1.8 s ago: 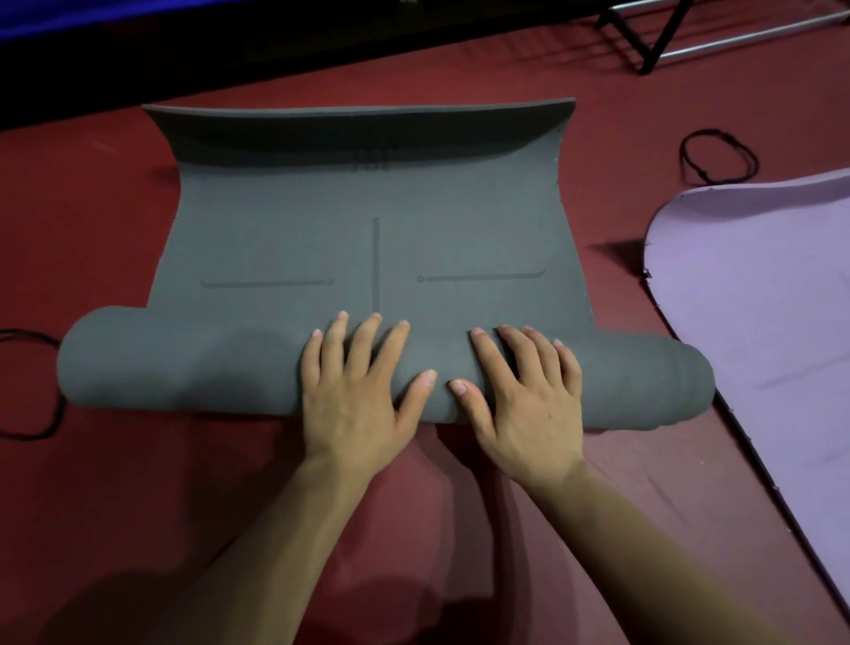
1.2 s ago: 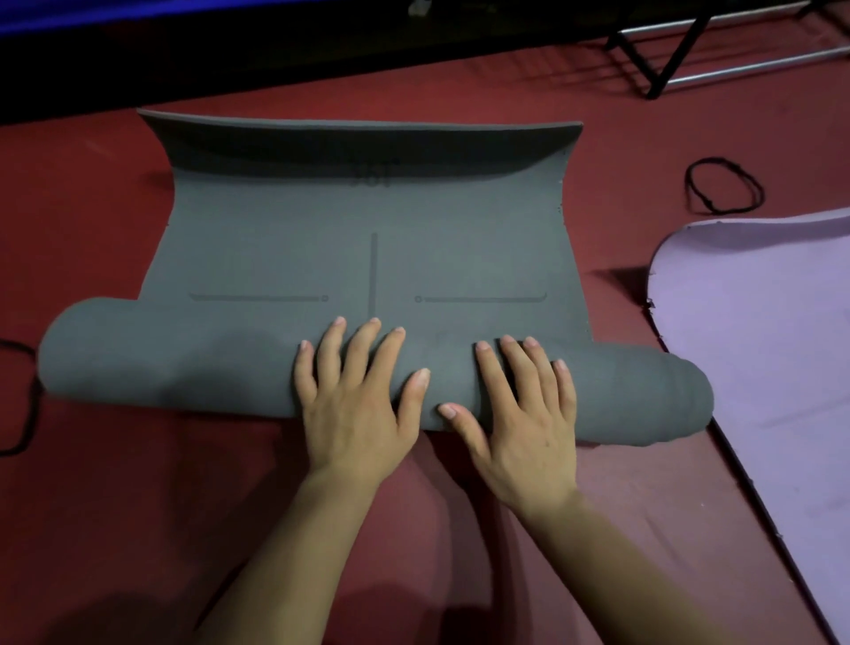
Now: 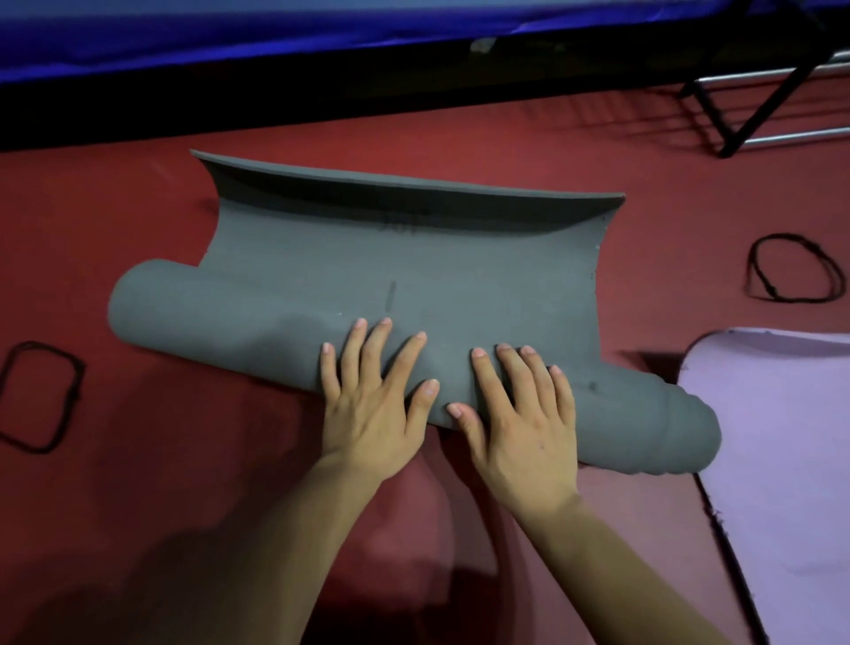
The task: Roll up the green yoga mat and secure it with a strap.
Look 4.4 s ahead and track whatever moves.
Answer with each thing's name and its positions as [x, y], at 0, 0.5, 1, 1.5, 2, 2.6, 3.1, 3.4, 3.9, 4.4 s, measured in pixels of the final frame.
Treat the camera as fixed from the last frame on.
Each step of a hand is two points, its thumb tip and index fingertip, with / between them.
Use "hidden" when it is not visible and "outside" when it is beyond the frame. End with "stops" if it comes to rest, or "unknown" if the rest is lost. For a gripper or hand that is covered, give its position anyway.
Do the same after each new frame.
green yoga mat: [409, 332] [416, 314] [409, 283] [385, 255] [396, 244] [412, 229] [423, 219] [420, 222] [412, 227] [414, 232]
left hand: [426, 381]/[410, 335] [429, 352]/[410, 313] [442, 313]/[427, 280] [448, 265]/[436, 253] [455, 253]/[445, 235] [443, 218]/[438, 189] [456, 187]/[453, 166] [456, 194]/[449, 176] [464, 204]/[459, 184] [454, 225]/[456, 204]
right hand: [464, 394]/[491, 349] [471, 356]/[508, 322] [486, 319]/[526, 289] [473, 286]/[512, 265] [487, 249]/[512, 235] [488, 217]/[515, 206] [488, 186]/[509, 168] [488, 195]/[510, 193] [486, 205]/[506, 213] [486, 217]/[506, 218]

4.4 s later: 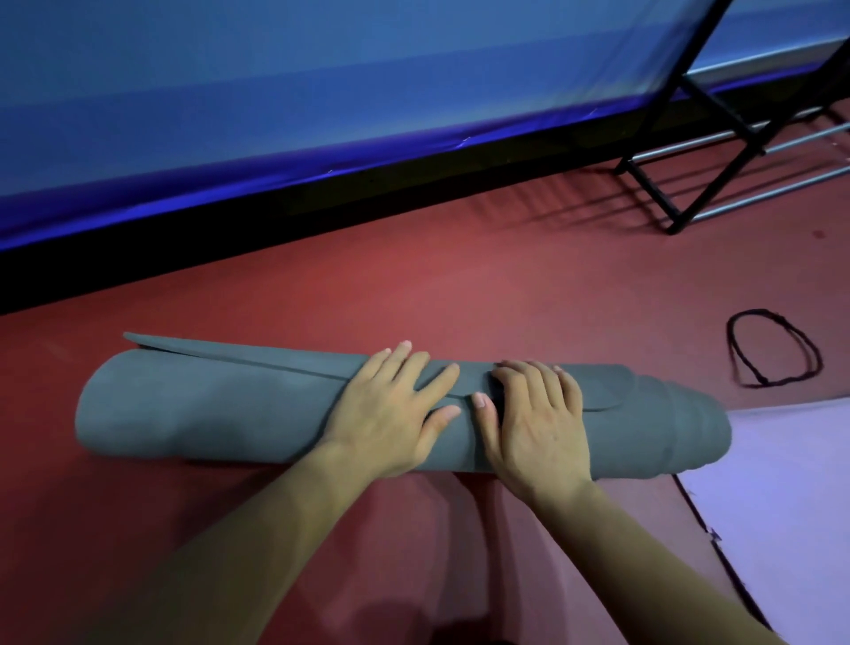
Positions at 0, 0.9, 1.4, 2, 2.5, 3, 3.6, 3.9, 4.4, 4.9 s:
green yoga mat: [401, 414] [381, 407] [381, 392] hidden hidden hidden hidden hidden hidden hidden
left hand: [449, 403]/[441, 365] [630, 374]/[593, 382] [644, 382]/[651, 349] unknown
right hand: [484, 389]/[501, 376] [638, 447]/[649, 452] [682, 413]/[725, 431] unknown

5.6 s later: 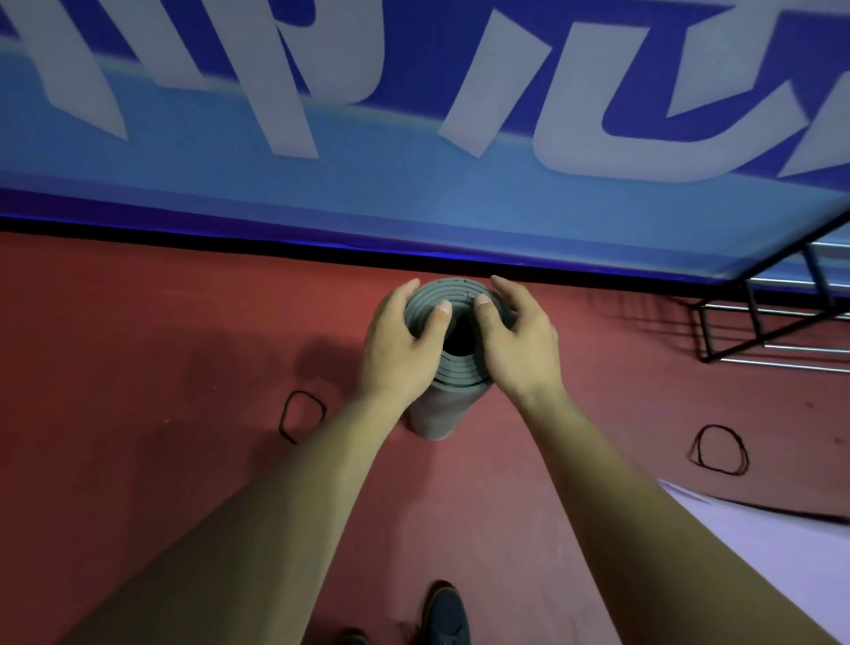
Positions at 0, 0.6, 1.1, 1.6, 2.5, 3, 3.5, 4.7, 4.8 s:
green yoga mat: [454, 362] [435, 356] [550, 375] [550, 375] [550, 375] [550, 375] [550, 375] [456, 339] [457, 341]
black elastic loop strap: [303, 415] [303, 415] [303, 415] [303, 415] [275, 370] [328, 335] [456, 371] [474, 283] [474, 282]
left hand: [443, 305]/[417, 278] [413, 296]/[418, 290] [254, 274]/[267, 254] [274, 422]/[263, 407] [266, 373]/[259, 378] [287, 292]/[289, 300] [436, 338]/[406, 340] [457, 289]/[457, 253] [459, 294]/[455, 246]
right hand: [482, 298]/[491, 275] [466, 277]/[481, 260] [285, 282]/[305, 259] [302, 427]/[314, 416] [285, 376]/[299, 347] [312, 339]/[321, 343] [481, 361]/[491, 370] [508, 278]/[502, 300] [509, 278]/[502, 299]

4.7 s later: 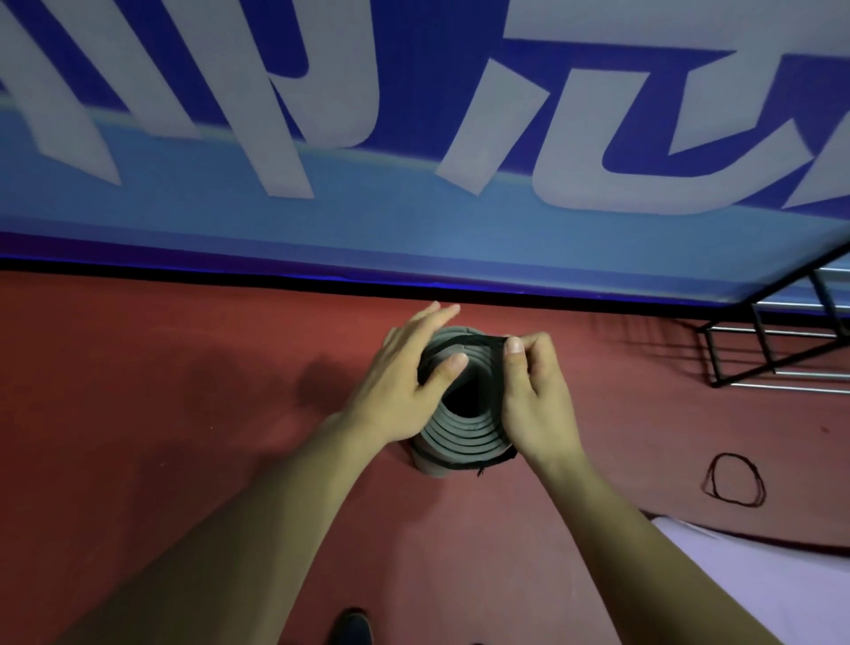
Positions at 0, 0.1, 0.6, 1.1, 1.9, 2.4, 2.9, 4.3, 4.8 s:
black elastic loop strap: [478, 342] [478, 341] [480, 341] [471, 334] [473, 476] [453, 477] [443, 472] [460, 471] [455, 465]
left hand: [460, 355]/[459, 312] [463, 360]/[456, 305] [475, 365]/[459, 339] [439, 326]/[433, 347] [445, 348]/[451, 335] [406, 364]/[425, 344] [394, 353]/[407, 333] [461, 474]/[414, 365] [462, 466]/[422, 373]
right hand: [513, 340]/[508, 363] [515, 339]/[508, 362] [513, 329]/[514, 355] [507, 331]/[513, 355] [496, 377]/[508, 364] [471, 407]/[525, 364] [459, 402]/[523, 357] [458, 481]/[521, 380] [455, 464]/[498, 387]

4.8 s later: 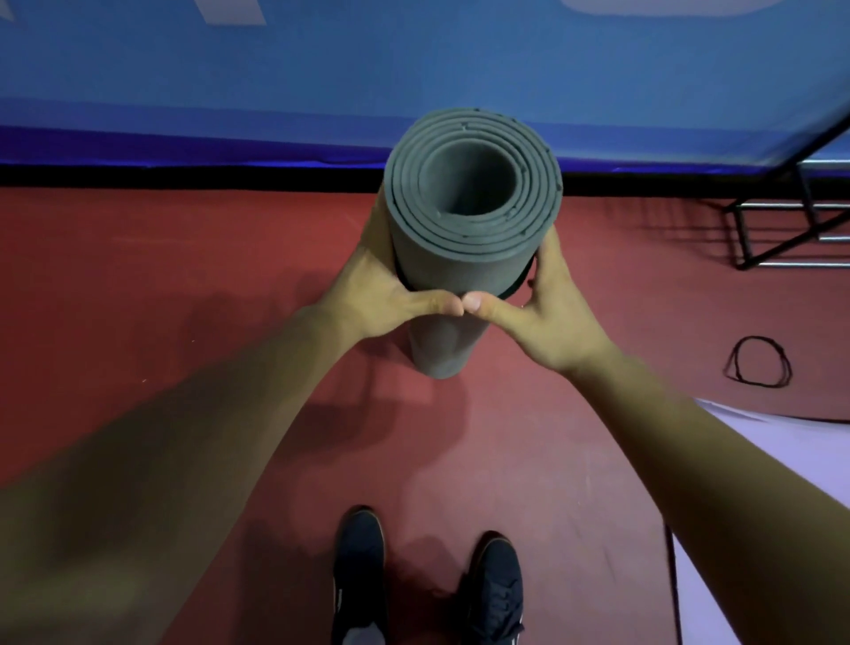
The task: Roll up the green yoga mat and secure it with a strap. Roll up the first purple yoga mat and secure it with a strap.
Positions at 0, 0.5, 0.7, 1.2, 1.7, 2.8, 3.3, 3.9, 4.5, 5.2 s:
black elastic loop strap: [462, 301] [451, 323] [450, 324] [448, 331] [446, 330] [445, 344] [444, 352] stops
left hand: [472, 296]/[414, 204] [455, 334]/[420, 239] [446, 330]/[408, 226] [448, 332]/[421, 258] [446, 342]/[411, 261] [441, 342]/[409, 272] [432, 373]/[382, 297] [783, 471]/[686, 367] unknown
right hand: [462, 293]/[514, 203] [451, 324]/[490, 241] [456, 323]/[511, 225] [448, 329]/[492, 238] [442, 333]/[480, 257] [446, 335]/[487, 285] [460, 366]/[523, 309] [829, 495]/outside unknown

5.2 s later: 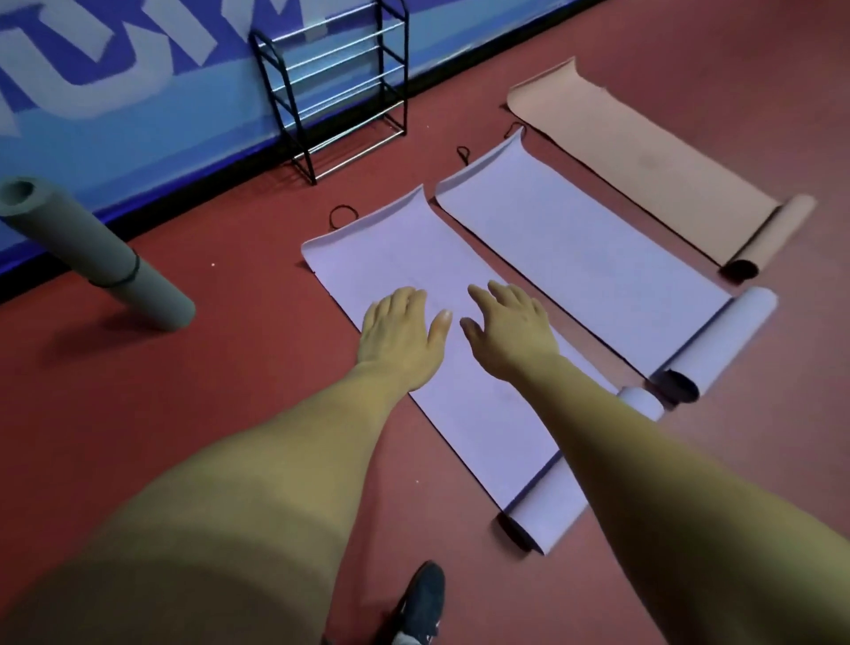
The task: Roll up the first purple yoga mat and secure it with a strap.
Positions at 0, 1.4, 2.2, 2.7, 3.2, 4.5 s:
purple yoga mat: [458, 372] [458, 372] [509, 409] [538, 436] [565, 476] [552, 468]
left hand: [441, 313]/[419, 292] [674, 451]/[639, 441] [608, 486]/[583, 479] [656, 533]/[629, 531] [704, 575]/[678, 567] [694, 589]/[678, 589]
right hand: [466, 317]/[474, 286] [689, 440]/[669, 418] [617, 478]/[607, 458] [665, 536]/[653, 507] [709, 576]/[689, 552] [705, 584]/[693, 574]

